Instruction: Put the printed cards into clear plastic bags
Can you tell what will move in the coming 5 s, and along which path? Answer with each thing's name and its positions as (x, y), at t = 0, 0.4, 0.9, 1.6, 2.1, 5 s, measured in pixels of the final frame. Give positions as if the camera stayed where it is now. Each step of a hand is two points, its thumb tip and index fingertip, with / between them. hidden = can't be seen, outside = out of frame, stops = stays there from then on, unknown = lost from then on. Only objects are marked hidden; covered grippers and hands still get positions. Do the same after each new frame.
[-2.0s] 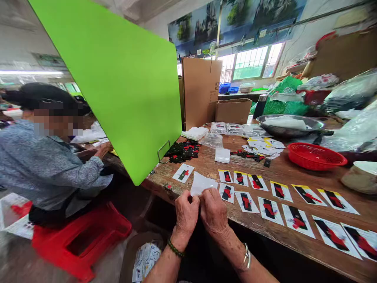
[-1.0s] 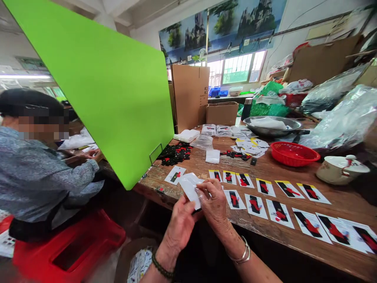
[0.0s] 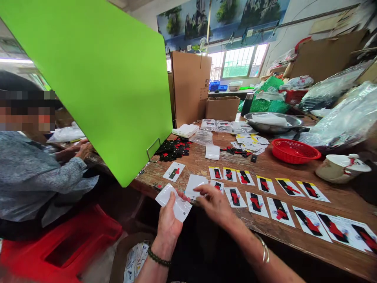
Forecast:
clear plastic bag with white backing: (174, 202) (183, 197) (182, 200) (188, 198) (190, 197) (193, 193)
clear plastic bag with white backing: (196, 186) (196, 186) (192, 183) (199, 155) stops
left hand: (175, 193)/(177, 190) (184, 187)/(186, 186) (183, 189)/(184, 188) (189, 188)/(191, 187) (191, 187)/(193, 186) (200, 186)/(198, 184)
right hand: (201, 197)/(194, 191) (202, 181)/(200, 174) (195, 181)/(196, 179) (204, 183)/(204, 182) (204, 184)/(206, 184) unknown

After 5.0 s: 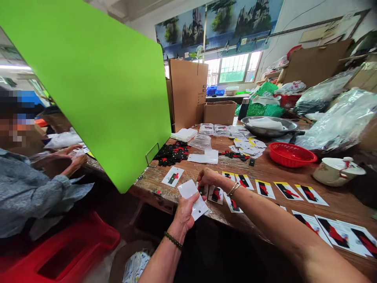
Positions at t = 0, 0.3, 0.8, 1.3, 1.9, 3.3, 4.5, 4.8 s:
clear plastic bag with white backing: (193, 199) (179, 196) (167, 195) (163, 196) (163, 196) (173, 197) (174, 198) (178, 201)
printed card with black and red piece: hidden (200, 185) (191, 203) (187, 202) (187, 198) (186, 200) stops
left hand: (200, 192)/(197, 189) (183, 187)/(182, 186) (168, 185)/(169, 185) (164, 185)/(166, 184) (165, 185)/(166, 184) (173, 187)/(175, 185) (175, 189)/(178, 185) (179, 192)/(182, 188)

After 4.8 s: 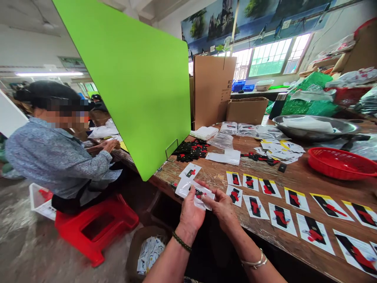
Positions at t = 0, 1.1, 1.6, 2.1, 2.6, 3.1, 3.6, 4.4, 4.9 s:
clear plastic bag with white backing: (193, 192) (189, 191) (194, 200) (197, 210) (198, 223) (194, 233) (197, 236) (189, 171) (194, 169)
printed card with black and red piece: (199, 194) (194, 193) (195, 200) (196, 210) (197, 224) (194, 235) (195, 242) (188, 174) (194, 171)
left hand: (194, 184)/(198, 181) (192, 183)/(196, 180) (193, 191)/(198, 189) (190, 204)/(196, 206) (193, 217)/(195, 219) (192, 227)/(196, 225) (195, 230)/(192, 233) (190, 161)/(189, 166) (196, 170)/(194, 164)
right hand: (201, 195)/(206, 194) (200, 196)/(205, 197) (204, 198)/(208, 203) (202, 208)/(209, 209) (204, 217)/(210, 219) (200, 225)/(209, 226) (201, 218)/(204, 227) (225, 201)/(224, 204) (226, 161)/(222, 160)

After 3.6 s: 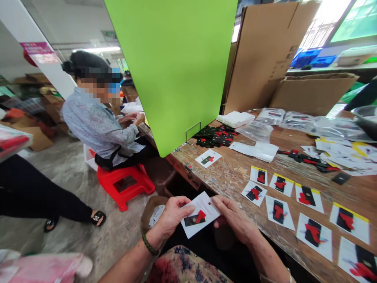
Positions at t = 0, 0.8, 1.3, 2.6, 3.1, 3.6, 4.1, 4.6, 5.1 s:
clear plastic bag with white backing: (199, 214) (205, 153) (212, 152) stops
clear plastic bag with white backing: (244, 149) (244, 149) (241, 139) (262, 154) (266, 161) (265, 160) (264, 161) (231, 179) (222, 177)
printed card with black and red piece: (196, 218) (205, 155) (212, 152) stops
left hand: (198, 209)/(195, 210) (207, 144)/(206, 149) (213, 155)/(212, 148) (254, 159)/(255, 154) (257, 172)/(258, 176) (250, 173)/(249, 178) (249, 174)/(246, 181) (234, 169)/(240, 168) (227, 177)/(232, 175)
right hand: (207, 200)/(208, 208) (237, 192)/(236, 195) (252, 152)/(247, 149) (266, 164)/(268, 171) (257, 174)/(257, 183) (262, 176)/(254, 178) (264, 176)/(255, 172) (248, 187)/(239, 182) (235, 188)/(228, 184)

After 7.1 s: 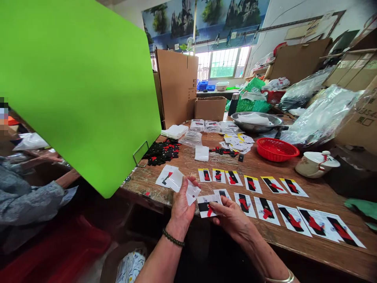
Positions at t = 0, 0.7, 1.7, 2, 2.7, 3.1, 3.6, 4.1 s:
clear plastic bag with white backing: (184, 186) (184, 185) (196, 188) (196, 189) (193, 192) (202, 200) (209, 206) (211, 210)
printed card with black and red piece: (209, 206) (206, 203) (211, 204) (209, 203) (197, 195) (205, 202) (209, 208) (206, 212)
left hand: (187, 176)/(189, 178) (195, 181)/(194, 178) (201, 186)/(205, 183) (199, 184)/(204, 183) (198, 187)/(205, 186) (196, 191)/(199, 186) (199, 198)/(203, 198) (202, 202)/(203, 202)
right hand: (209, 202)/(209, 201) (206, 202)/(207, 199) (210, 202)/(215, 205) (207, 198)/(213, 200) (205, 199)/(213, 199) (211, 199)/(219, 205) (217, 204)/(217, 205) (221, 209)/(217, 207)

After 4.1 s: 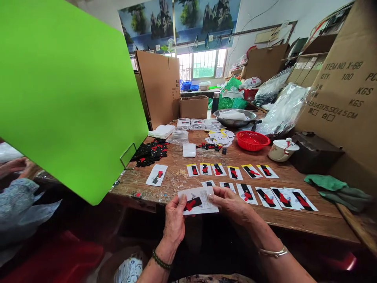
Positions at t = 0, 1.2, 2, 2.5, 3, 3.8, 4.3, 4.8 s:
clear plastic bag with white backing: (198, 201) (196, 215) (188, 216) (164, 185) (168, 182) (169, 190) (163, 179) (156, 176)
printed card with black and red piece: (193, 203) (194, 219) (190, 220) (166, 188) (167, 185) (169, 193) (163, 182) (156, 178)
left hand: (190, 195)/(191, 196) (192, 205)/(192, 209) (187, 198)/(185, 203) (164, 173)/(162, 179) (167, 178)/(167, 173) (171, 178)/(172, 181) (165, 166)/(165, 172) (157, 166)/(157, 166)
right hand: (206, 198)/(203, 198) (201, 201)/(205, 202) (191, 202)/(198, 202) (170, 176)/(173, 178) (172, 174)/(176, 176) (176, 179)/(180, 181) (179, 170)/(179, 171) (190, 155)/(189, 158)

